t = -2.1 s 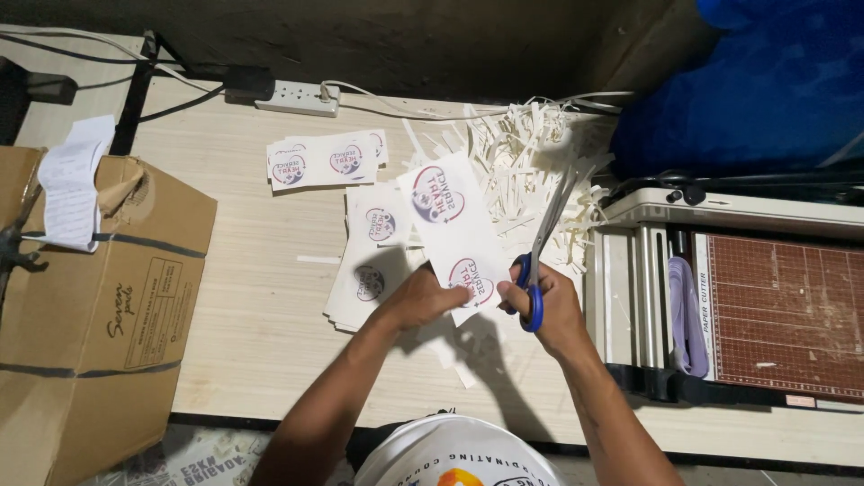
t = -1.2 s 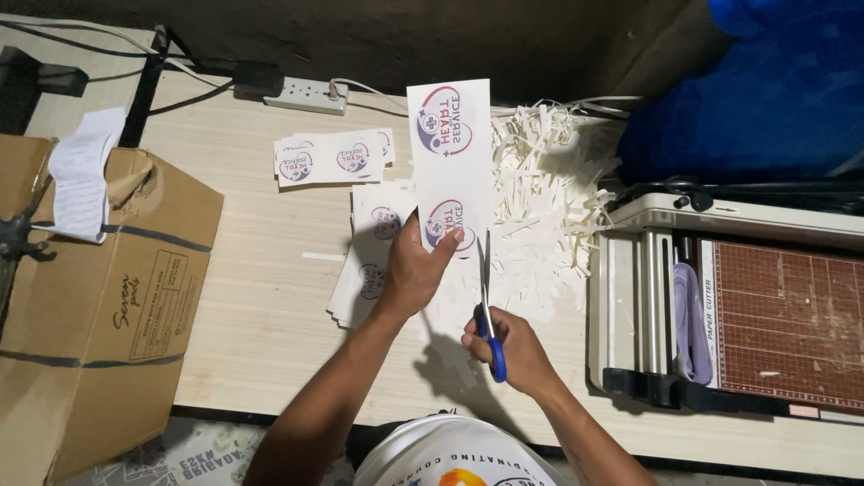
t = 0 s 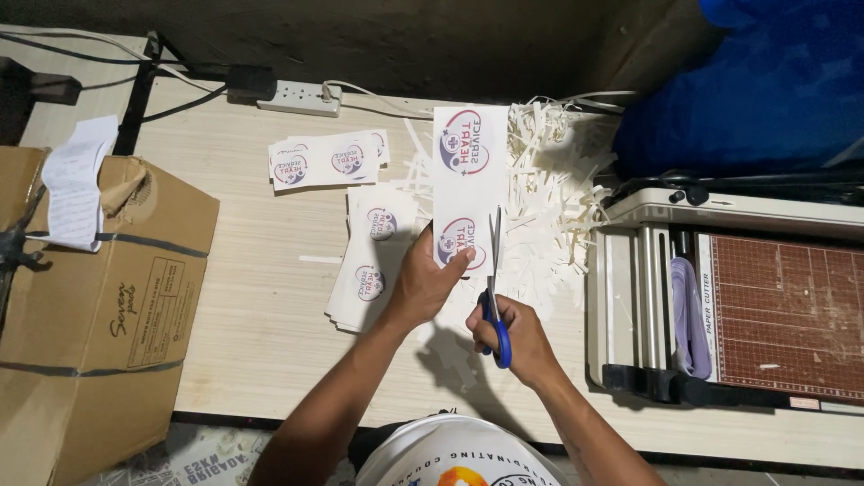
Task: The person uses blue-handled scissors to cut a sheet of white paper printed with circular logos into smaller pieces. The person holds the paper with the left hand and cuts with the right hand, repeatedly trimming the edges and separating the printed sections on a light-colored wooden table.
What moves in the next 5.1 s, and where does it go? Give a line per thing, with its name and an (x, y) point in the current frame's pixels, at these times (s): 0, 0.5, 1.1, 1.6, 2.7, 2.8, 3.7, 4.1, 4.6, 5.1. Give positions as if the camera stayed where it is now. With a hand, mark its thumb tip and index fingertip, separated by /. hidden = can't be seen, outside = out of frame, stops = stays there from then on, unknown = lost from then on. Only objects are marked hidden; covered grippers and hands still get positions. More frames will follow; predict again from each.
blue-handled scissors: (491, 290) (492, 290) (503, 283) (504, 279) (518, 255) (518, 252) (495, 289) (523, 254) (504, 277) (478, 281)
white paper sheet with two logos: (468, 193) (468, 194) (477, 218) (478, 220) (488, 240) (486, 241) (441, 289) (385, 238) (317, 151) (321, 158)
left hand: (473, 252)/(465, 231) (472, 254)/(465, 231) (481, 273)/(472, 251) (480, 276)/(472, 256) (484, 296)/(485, 275) (485, 298)/(484, 279) (421, 263)/(420, 260) (352, 236)/(345, 228) (295, 156)/(287, 152) (333, 213)/(322, 204)
right hand: (471, 322)/(473, 326) (468, 320)/(478, 330) (476, 307)/(479, 315) (476, 305)/(482, 314) (488, 282)/(483, 281) (488, 280)/(485, 279) (480, 328)/(496, 330) (502, 281)/(502, 287) (484, 299)/(487, 308) (459, 303)/(468, 311)

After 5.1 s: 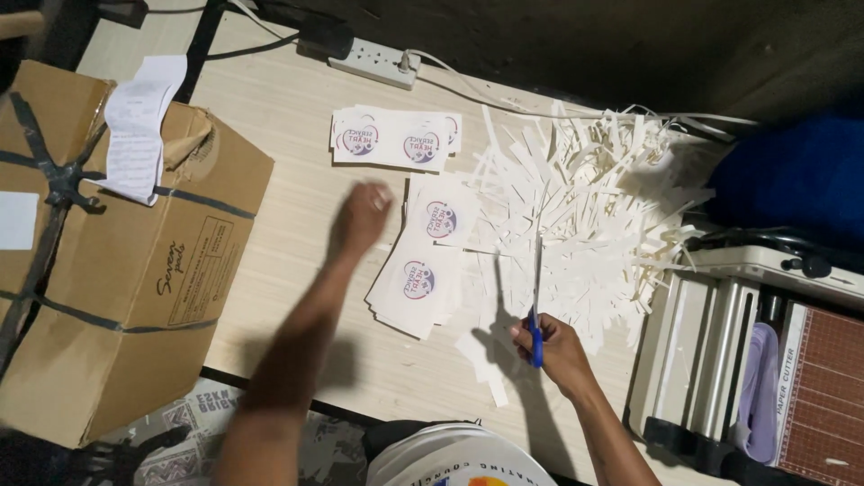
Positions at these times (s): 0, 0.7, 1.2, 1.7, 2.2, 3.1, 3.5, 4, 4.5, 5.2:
blue-handled scissors: (536, 308) (528, 330) (559, 307) (632, 318) (605, 306) (558, 320) (559, 316) (574, 309) (573, 305) (625, 296)
white paper sheet with two logos: (428, 251) (423, 254) (467, 256) (497, 284) (490, 270) (480, 237) (480, 237) (492, 257) (489, 258) (536, 245)
left hand: (393, 202)/(382, 190) (411, 252)/(393, 241) (461, 285)/(448, 272) (496, 313)/(494, 299) (538, 305)/(526, 289) (553, 262)/(547, 250) (555, 262)/(548, 248) (566, 288)/(558, 271) (564, 289)/(558, 272) (532, 319)/(534, 295)
right hand: (512, 329)/(518, 336) (502, 352)/(514, 361) (528, 330)/(522, 330) (583, 336)/(585, 332) (566, 332)/(567, 319) (526, 351)/(531, 352) (530, 344)/(536, 356) (541, 339)/(542, 344) (538, 334)/(546, 345) (580, 320)/(583, 315)

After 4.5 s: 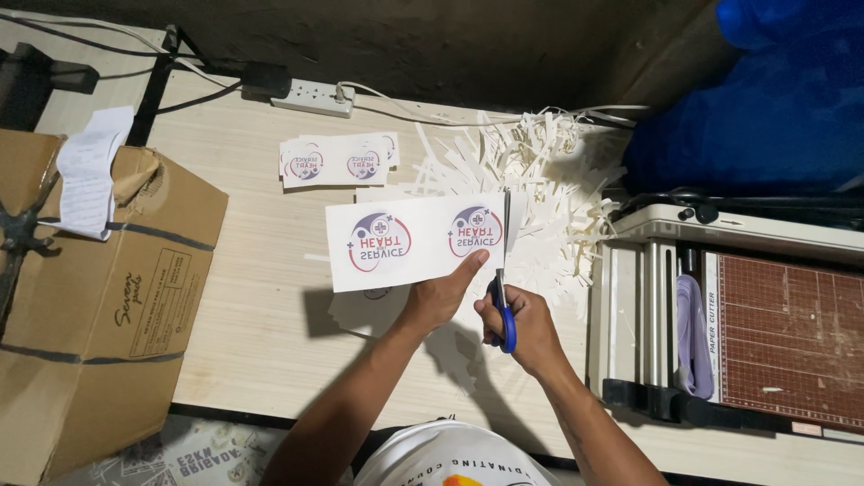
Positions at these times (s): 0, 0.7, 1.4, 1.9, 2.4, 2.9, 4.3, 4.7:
blue-handled scissors: (501, 273) (542, 256) (490, 299) (486, 297) (486, 295) (491, 284) (504, 272) (515, 260)
white paper sheet with two logos: (420, 240) (465, 228) (434, 182) (443, 181) (442, 178) (458, 193) (473, 214) (483, 227)
left hand: (484, 254)/(481, 244) (468, 291)/(471, 274) (451, 229)/(438, 208) (459, 229)/(449, 202) (459, 228)/(448, 202) (469, 246)/(459, 218) (476, 267)/(469, 239) (481, 280)/(475, 252)
right hand: (475, 304)/(484, 314) (508, 283)/(512, 280) (469, 333)/(472, 328) (465, 330)/(470, 333) (465, 326)/(473, 335) (469, 314)/(474, 321) (475, 296)/(482, 311) (484, 281)/(481, 290)

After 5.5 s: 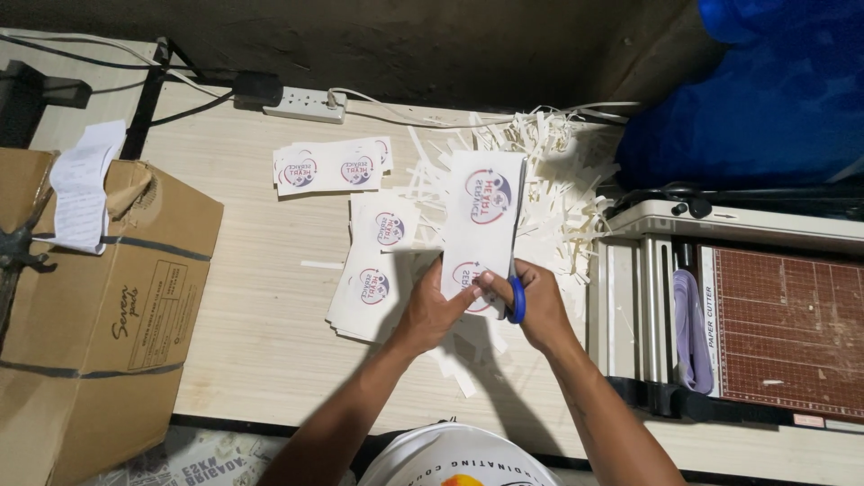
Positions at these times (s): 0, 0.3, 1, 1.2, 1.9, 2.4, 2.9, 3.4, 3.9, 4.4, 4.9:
blue-handled scissors: (513, 248) (513, 247) (572, 224) (567, 234) (493, 292) (481, 298) (481, 296) (490, 278) (495, 279) (535, 257) (492, 291)
white paper sheet with two logos: (481, 235) (480, 236) (474, 285) (466, 268) (389, 240) (395, 241) (398, 241) (412, 254) (411, 246) (473, 221) (439, 176)
left hand: (481, 287)/(473, 260) (480, 289)/(471, 259) (439, 310)/(439, 269) (391, 248)/(420, 234) (452, 241)/(450, 233) (458, 239)/(460, 235) (460, 240)/(461, 233) (474, 254)/(471, 246) (471, 258)/(470, 248) (475, 281)/(477, 268) (452, 235)/(443, 216)
right hand: (483, 274)/(482, 279) (482, 270)/(483, 279) (535, 250)/(539, 248) (532, 257)/(537, 262) (469, 324)/(474, 319) (459, 329)/(466, 333) (460, 324)/(471, 335) (466, 308)/(475, 318) (471, 307)/(481, 317) (498, 282)/(503, 281) (468, 323)/(472, 317)

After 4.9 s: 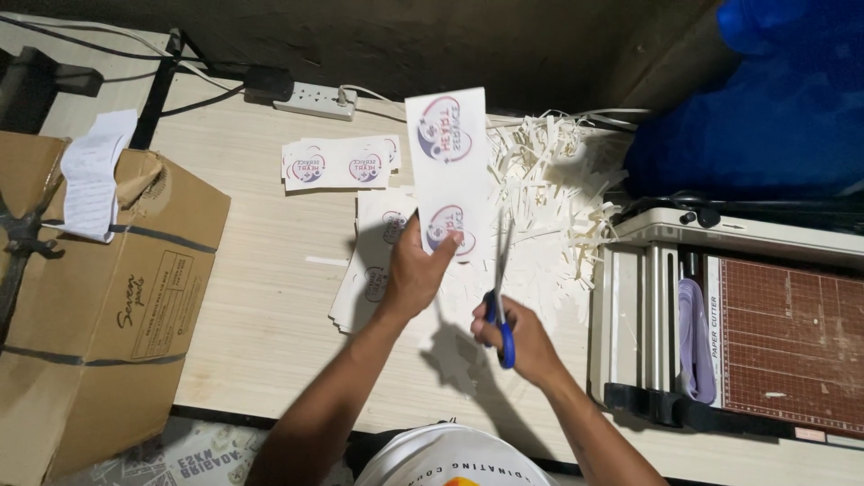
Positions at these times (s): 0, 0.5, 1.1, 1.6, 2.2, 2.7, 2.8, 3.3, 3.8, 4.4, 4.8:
blue-handled scissors: (498, 293) (487, 302) (489, 300) (495, 290) (501, 283) (505, 275) (505, 275) (517, 261) stops
white paper sheet with two logos: (450, 175) (453, 172) (459, 175) (471, 188) (479, 202) (481, 210) (481, 211) (489, 229) (487, 232) (488, 239) (484, 239)
left hand: (461, 235)/(452, 216) (463, 230)/(456, 210) (466, 231)/(458, 207) (474, 246)/(468, 220) (480, 257)/(472, 231) (482, 265)/(476, 241) (482, 264)/(476, 242) (485, 282)/(482, 260) stops
right hand: (474, 324)/(477, 318) (465, 334)/(470, 335) (466, 328)/(476, 340) (470, 318)/(477, 326) (475, 311)/(484, 321) (478, 301)/(486, 313) (478, 302)/(487, 314) (486, 284)/(484, 288) (485, 287)/(485, 293) (487, 281)/(488, 287) (490, 283)/(491, 286)

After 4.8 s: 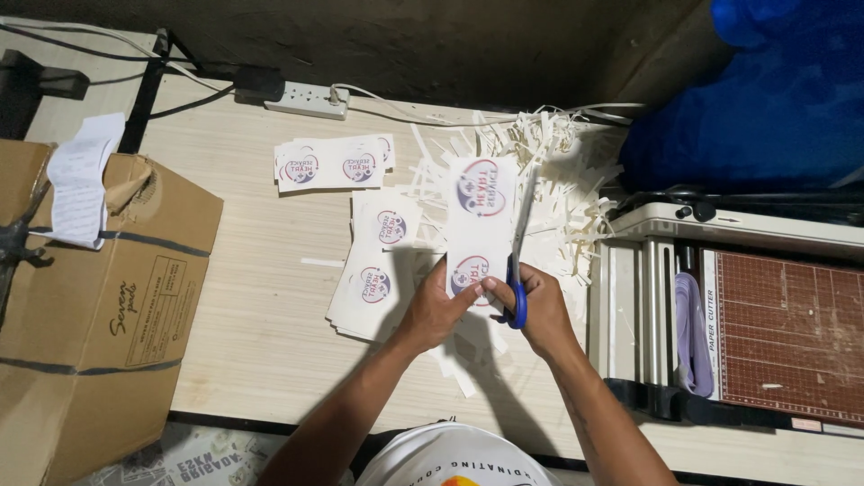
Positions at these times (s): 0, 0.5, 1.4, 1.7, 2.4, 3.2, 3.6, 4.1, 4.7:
blue-handled scissors: (516, 254) (501, 288) (501, 275) (490, 285) (473, 294) (471, 296) (503, 261) (523, 258) (474, 312)
white paper sheet with two logos: (481, 235) (458, 277) (334, 182) (317, 153) (319, 161) stops
white paper sheet with two logos: (381, 255) (381, 255) (381, 255) (381, 255) (379, 253) (375, 250) (408, 253) (429, 272) (388, 231)
left hand: (482, 286)/(479, 262) (435, 252)/(433, 242) (314, 199)/(314, 197) (296, 173)/(298, 175) (373, 271)/(342, 246) (374, 255)/(358, 240) (421, 268)/(408, 252) (461, 286)/(455, 274) (444, 238)/(435, 226)
right hand: (487, 279)/(488, 282) (484, 328)/(485, 320) (477, 303)/(491, 305) (469, 311)/(482, 312) (453, 326)/(468, 323) (446, 329)/(463, 328) (467, 283)/(478, 290) (488, 285)/(493, 284) (451, 349)/(458, 340)

